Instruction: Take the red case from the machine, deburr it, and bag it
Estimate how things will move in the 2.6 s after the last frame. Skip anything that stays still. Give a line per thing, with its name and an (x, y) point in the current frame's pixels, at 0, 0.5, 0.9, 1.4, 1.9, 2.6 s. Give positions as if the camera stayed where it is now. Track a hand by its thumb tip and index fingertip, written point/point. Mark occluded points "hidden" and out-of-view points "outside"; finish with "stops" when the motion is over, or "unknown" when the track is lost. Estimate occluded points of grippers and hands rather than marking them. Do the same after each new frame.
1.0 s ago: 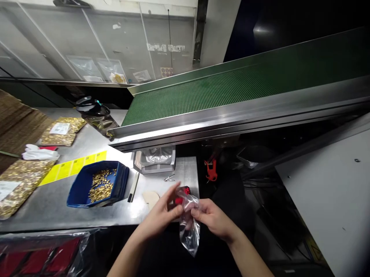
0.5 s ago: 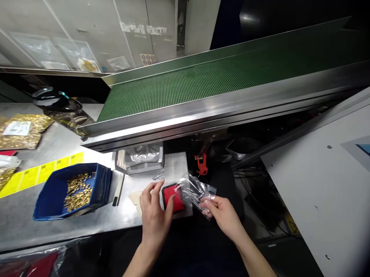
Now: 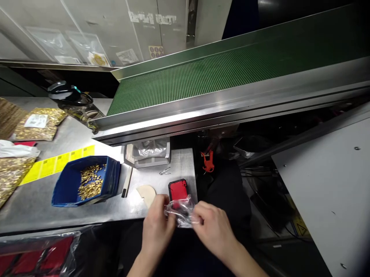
clear plastic bag: (182, 213) (169, 231) (164, 234) (184, 205) (190, 186) (193, 199)
red case with black rim: (179, 192) (179, 192) (179, 192) (189, 221) (200, 203) (196, 203)
left hand: (170, 211)/(170, 210) (162, 238)/(155, 248) (149, 226)/(145, 242) (173, 204)/(166, 222) (176, 203)/(177, 206) (191, 215)/(193, 220)
right hand: (197, 214)/(202, 223) (173, 214)/(177, 217) (182, 204)/(181, 209) (204, 232)/(200, 235) (203, 214)/(201, 213) (199, 214)/(197, 213)

